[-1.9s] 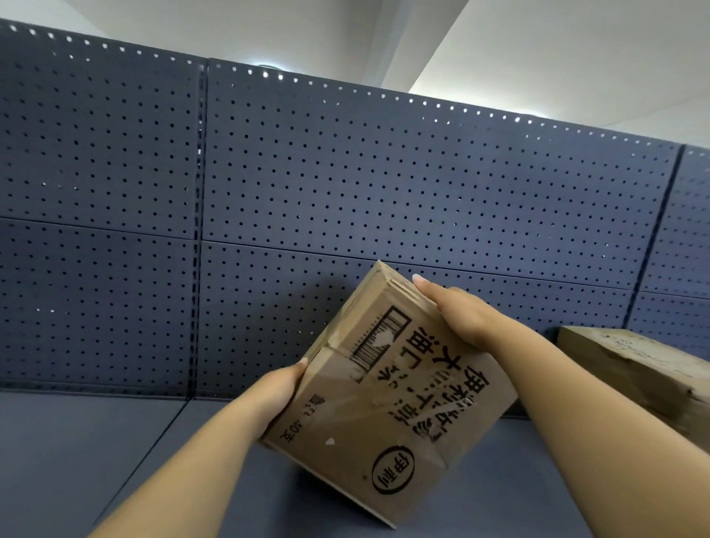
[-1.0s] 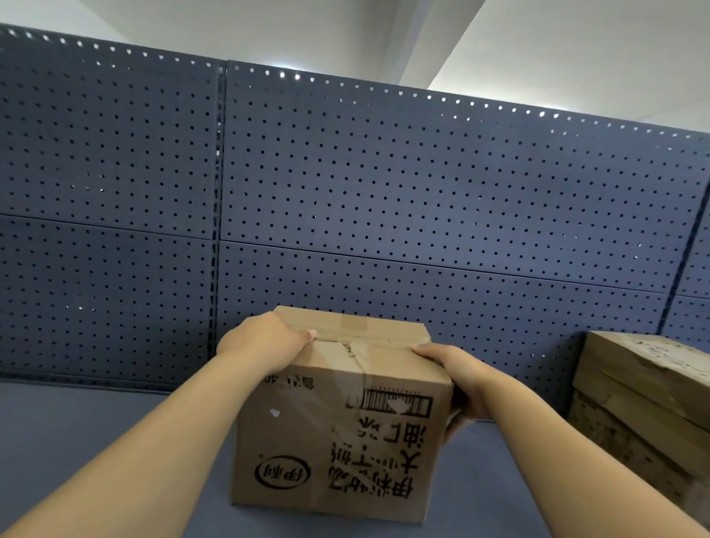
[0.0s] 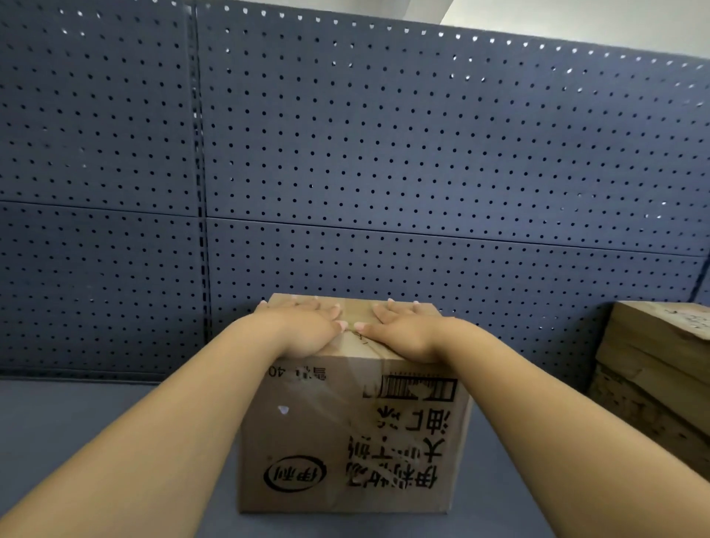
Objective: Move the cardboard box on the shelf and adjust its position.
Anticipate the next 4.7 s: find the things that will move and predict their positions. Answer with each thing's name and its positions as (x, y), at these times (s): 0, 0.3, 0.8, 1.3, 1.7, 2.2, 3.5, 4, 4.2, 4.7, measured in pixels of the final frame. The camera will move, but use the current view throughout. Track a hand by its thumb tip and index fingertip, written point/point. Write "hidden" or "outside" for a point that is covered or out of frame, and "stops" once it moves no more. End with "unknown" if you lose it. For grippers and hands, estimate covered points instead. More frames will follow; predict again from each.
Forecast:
large Yili-printed cardboard box: (353, 408) (352, 406) (352, 408) (353, 413) (351, 405) (353, 386) (360, 415) stops
left hand: (339, 316)/(337, 301) (341, 314)/(339, 300) (332, 302)/(323, 310) (301, 341)/(246, 292) (293, 438)/(250, 410) (227, 346)/(256, 338) (288, 299)/(274, 273) (340, 313)/(325, 302) (331, 310)/(324, 300) (337, 318)/(333, 308)
right hand: (353, 321)/(372, 303) (351, 320)/(368, 303) (360, 312)/(380, 309) (411, 349)/(466, 295) (417, 420)/(466, 387) (471, 356)/(447, 341) (418, 307)/(433, 306) (380, 321)/(392, 304) (378, 324)/(389, 308) (371, 330)/(387, 309)

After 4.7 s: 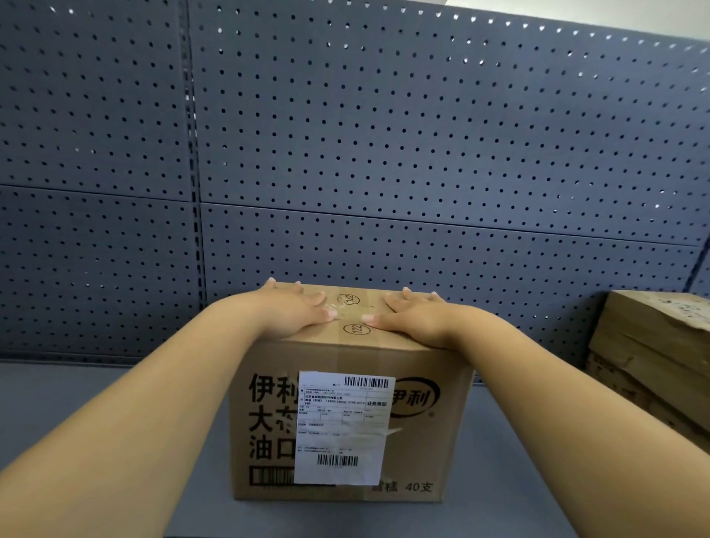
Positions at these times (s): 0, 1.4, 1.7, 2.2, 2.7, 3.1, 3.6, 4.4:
large Yili-printed cardboard box: (348, 395) (334, 370) (295, 329) (149, 339) (34, 346) (11, 365) (25, 377) (37, 347)
left hand: (329, 303)/(326, 294) (262, 379)/(255, 372) (195, 333)/(191, 333) outside outside outside outside outside
right hand: (363, 315)/(381, 295) (426, 376)/(426, 348) (379, 333)/(385, 315) (182, 297)/(222, 316) (6, 284)/(56, 312) outside outside/(6, 329) (59, 262)/(72, 274)

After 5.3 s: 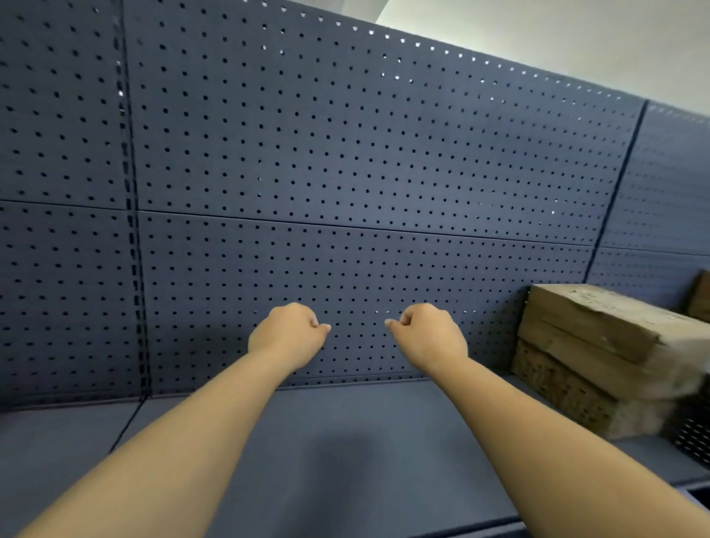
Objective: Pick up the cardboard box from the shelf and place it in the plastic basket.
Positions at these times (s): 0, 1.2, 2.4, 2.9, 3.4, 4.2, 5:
worn plain cardboard box: (614, 336) (614, 336) (606, 339) (411, 392) (324, 415) (317, 419) (322, 424)
left hand: (323, 321)/(307, 341) (570, 300)/(554, 312) (503, 311)/(509, 322) (344, 347)/(349, 357) (284, 370)/(280, 385) (297, 368)/(290, 353) (310, 366)/(303, 354)
right hand: (392, 317)/(408, 336) (636, 283)/(648, 279) (563, 304)/(590, 311) (409, 343)/(431, 349) (347, 361)/(366, 368) (323, 370)/(324, 347) (333, 366)/(354, 341)

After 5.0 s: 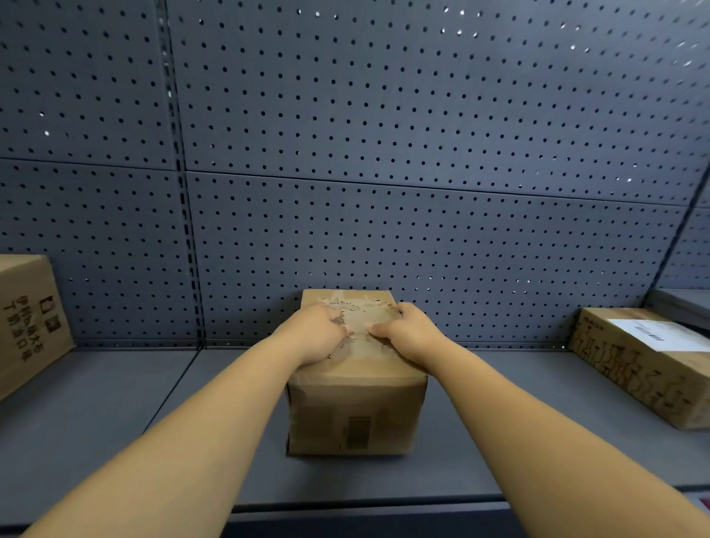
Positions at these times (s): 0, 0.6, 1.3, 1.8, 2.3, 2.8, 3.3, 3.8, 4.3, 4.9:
worn plain cardboard box: (356, 374) (365, 367) (340, 371) (339, 372) (340, 373) (359, 363) (354, 382) (344, 381) stops
left hand: (348, 324)/(342, 314) (332, 303)/(354, 330) (330, 296)/(320, 290) (335, 303)/(319, 289) (335, 302)/(320, 290) (332, 294)/(325, 287) (305, 292)/(314, 330) (331, 319)/(325, 303) (320, 320)/(315, 297) (318, 322)/(302, 302)
right hand: (371, 325)/(394, 304) (368, 282)/(365, 275) (360, 303)/(368, 293) (351, 309)/(361, 289) (351, 306)/(362, 287) (371, 296)/(387, 277) (331, 314)/(332, 311) (359, 337)/(370, 313) (361, 338)/(367, 312) (362, 336)/(364, 320)

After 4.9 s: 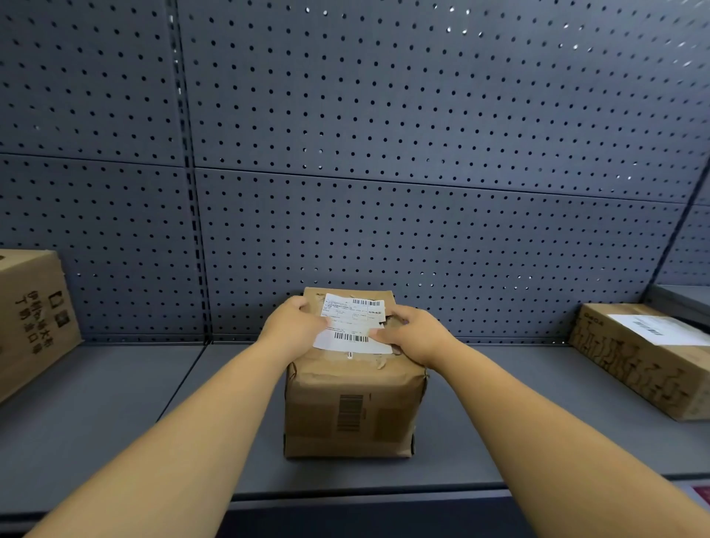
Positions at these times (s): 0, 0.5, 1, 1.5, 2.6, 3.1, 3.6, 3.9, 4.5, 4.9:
worn plain cardboard box: (353, 374) (377, 362) (467, 342) outside outside outside outside outside outside outside
left hand: (326, 315)/(309, 297) (342, 313)/(344, 314) (422, 311)/(418, 293) (691, 424)/(670, 394) outside outside outside outside outside outside
right hand: (370, 330)/(370, 314) (420, 316)/(411, 310) (529, 317)/(516, 282) outside outside outside outside outside outside outside

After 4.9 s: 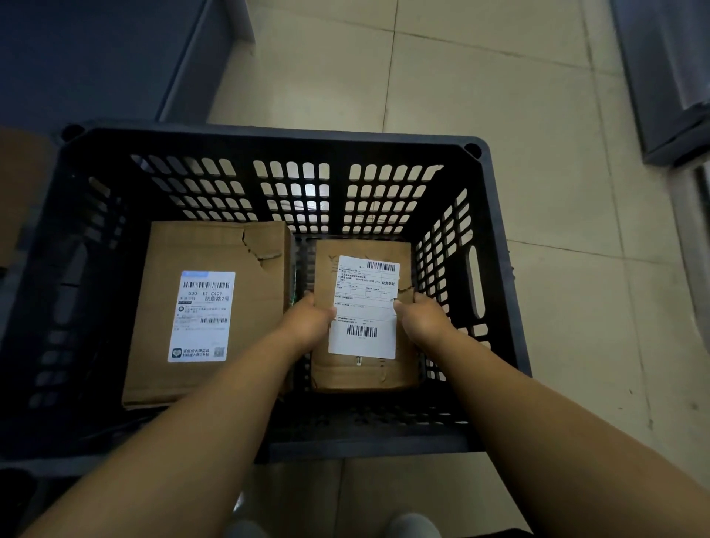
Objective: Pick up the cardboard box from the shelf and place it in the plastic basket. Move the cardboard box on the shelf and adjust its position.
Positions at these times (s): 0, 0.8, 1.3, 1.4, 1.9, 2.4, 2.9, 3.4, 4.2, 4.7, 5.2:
left hand: (335, 307)/(311, 292) (199, 188)/(186, 217) unknown
right hand: (397, 304)/(394, 298) (383, 164)/(397, 210) unknown

